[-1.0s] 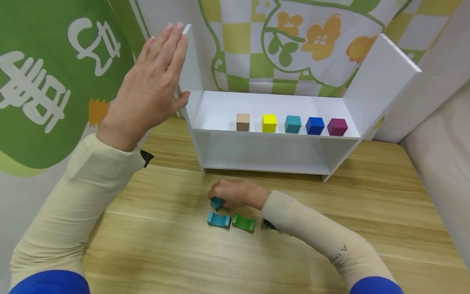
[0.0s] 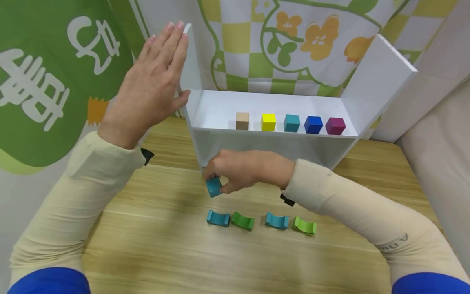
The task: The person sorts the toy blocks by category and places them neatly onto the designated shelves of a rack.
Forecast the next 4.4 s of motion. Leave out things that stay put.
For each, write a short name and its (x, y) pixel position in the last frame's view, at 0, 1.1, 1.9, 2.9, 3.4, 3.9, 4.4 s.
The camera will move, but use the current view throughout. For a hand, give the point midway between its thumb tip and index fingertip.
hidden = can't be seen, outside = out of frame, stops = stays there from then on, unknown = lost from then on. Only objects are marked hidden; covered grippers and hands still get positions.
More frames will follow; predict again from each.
teal cube block: (214, 187) (211, 116) stops
right hand: (210, 189) (206, 118) (209, 122) (232, 147) (273, 185) (294, 217) (295, 223)

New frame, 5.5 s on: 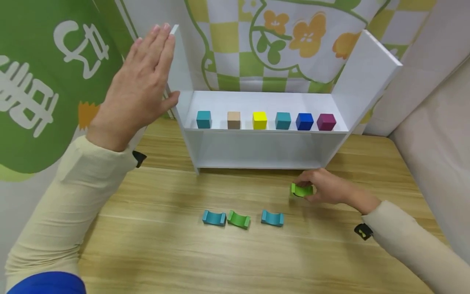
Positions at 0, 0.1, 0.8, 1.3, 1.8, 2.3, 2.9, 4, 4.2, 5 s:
lime green arch block: (301, 190) (302, 185) (301, 164) stops
teal arch block: (272, 218) (272, 218) (272, 218) (272, 218) (272, 218) (272, 218) (272, 218) (273, 218) (273, 217) (272, 186)
right hand: (291, 190) (292, 185) (291, 164) (291, 162) (290, 162) (290, 161) (277, 194) (269, 217) (269, 215) (269, 185)

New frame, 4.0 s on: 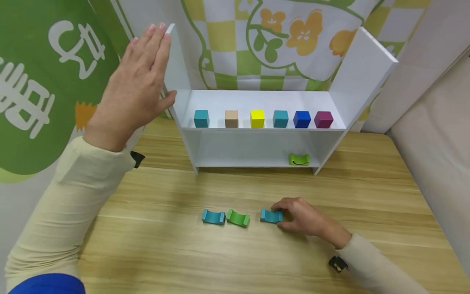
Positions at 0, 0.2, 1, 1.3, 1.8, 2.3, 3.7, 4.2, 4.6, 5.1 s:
teal arch block: (272, 216) (272, 216) (271, 184) (270, 168) (270, 160) stops
right hand: (268, 215) (267, 214) (267, 183) (267, 169) (266, 160) (267, 160) (251, 187) (237, 214) (232, 219) (233, 215)

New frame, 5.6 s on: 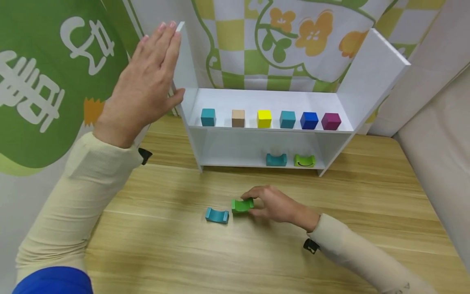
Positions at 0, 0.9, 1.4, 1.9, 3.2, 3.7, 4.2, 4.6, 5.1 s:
green arch block: (243, 206) (246, 165) (245, 159) stops
teal arch block: (217, 216) (217, 216) (217, 216) (217, 216) (217, 216) (217, 215) (217, 215) (216, 210) (214, 185)
right hand: (239, 203) (241, 165) (240, 159) (240, 159) (223, 194) (216, 215) (217, 214) (216, 208) (215, 183)

